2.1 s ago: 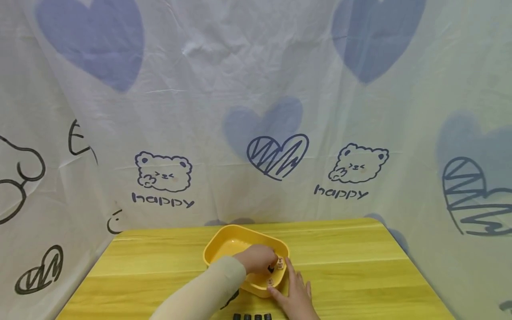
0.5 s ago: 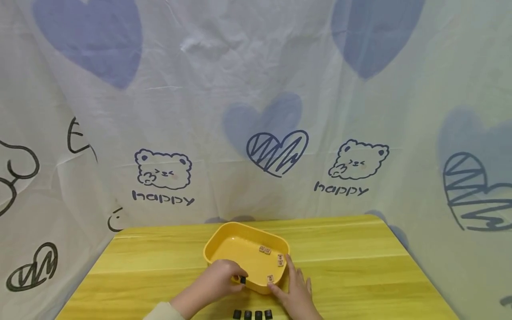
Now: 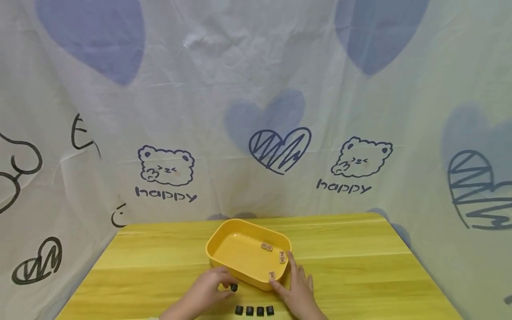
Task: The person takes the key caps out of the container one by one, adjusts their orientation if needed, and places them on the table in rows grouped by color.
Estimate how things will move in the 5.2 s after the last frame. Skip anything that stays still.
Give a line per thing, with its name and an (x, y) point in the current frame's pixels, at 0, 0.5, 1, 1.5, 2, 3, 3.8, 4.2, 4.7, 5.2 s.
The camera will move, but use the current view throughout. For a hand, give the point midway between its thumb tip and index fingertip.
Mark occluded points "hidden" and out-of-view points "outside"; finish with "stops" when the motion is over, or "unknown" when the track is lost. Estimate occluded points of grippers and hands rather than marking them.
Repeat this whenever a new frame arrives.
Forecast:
black key cap: (234, 287) (227, 300) (227, 308) stops
pale pink key cap: (272, 275) (272, 275) (272, 275) (272, 275) (272, 275) (272, 275) (272, 273) (272, 272) (265, 264) (261, 270)
left hand: (236, 283) (229, 296) (227, 304) (226, 303) (236, 281) (266, 265) (273, 271) (271, 269) (267, 263) (262, 266)

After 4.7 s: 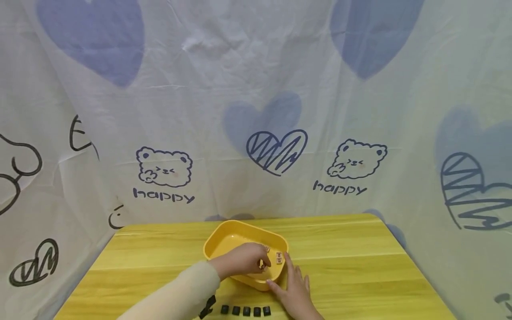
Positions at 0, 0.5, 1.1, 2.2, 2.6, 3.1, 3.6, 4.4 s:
pale pink key cap: (262, 264) (258, 270) (261, 299) (269, 319) stops
left hand: (264, 263) (259, 266) (261, 295) (268, 314) (267, 315) (268, 315) (267, 315) (261, 269)

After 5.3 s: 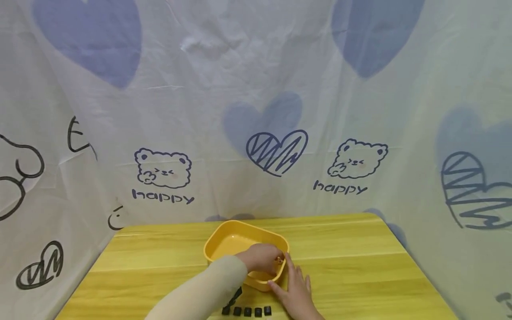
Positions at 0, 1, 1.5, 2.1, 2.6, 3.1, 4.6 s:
pale pink key cap: (279, 261) (278, 261) (274, 265) (265, 262) (264, 270) (260, 292) outside
left hand: (276, 261) (272, 260) (271, 265) (265, 261) (265, 267) (261, 286) (255, 315)

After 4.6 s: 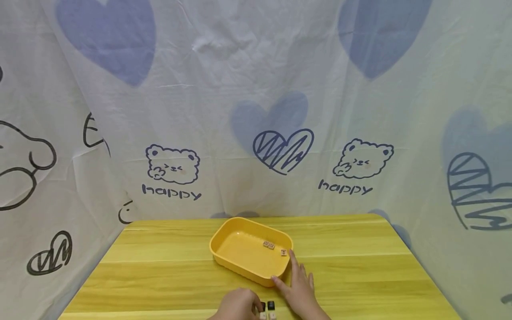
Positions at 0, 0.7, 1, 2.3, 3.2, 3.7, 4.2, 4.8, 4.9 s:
pale pink key cap: (284, 252) (284, 252) (284, 252) (283, 252) (276, 258) (268, 259) (264, 262) (258, 278) (254, 280)
left hand: (259, 309) (261, 293) (262, 274) (280, 252) (272, 260) (265, 258) (265, 258) (258, 274) (256, 277)

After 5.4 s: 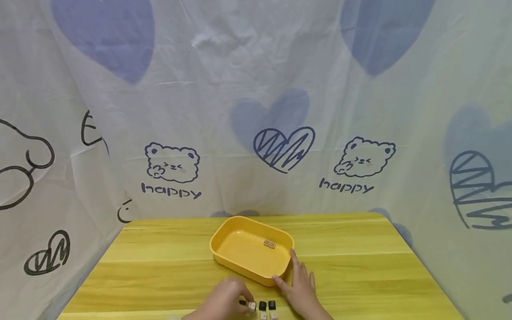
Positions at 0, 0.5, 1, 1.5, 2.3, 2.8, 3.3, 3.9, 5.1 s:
pale pink key cap: (272, 244) (272, 244) (272, 244) (272, 244) (272, 244) (272, 244) (272, 245) (271, 250) (258, 263)
left hand: (253, 301) (253, 309) (251, 311) (254, 299) (264, 251) (268, 247) (269, 244) (268, 249) (257, 259)

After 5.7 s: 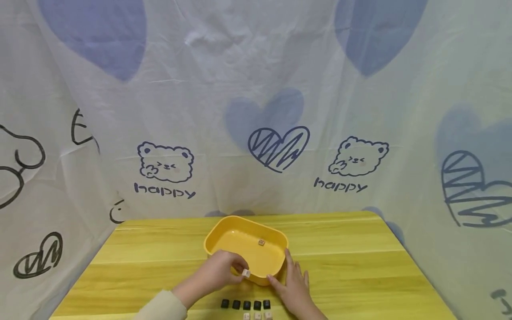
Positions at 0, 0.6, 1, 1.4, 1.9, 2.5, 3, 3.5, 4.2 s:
pale pink key cap: (246, 273) (237, 299) (236, 313) stops
left hand: (246, 270) (239, 295) (236, 307) (236, 311) (236, 311) (236, 311) (236, 311) (241, 283) (251, 240)

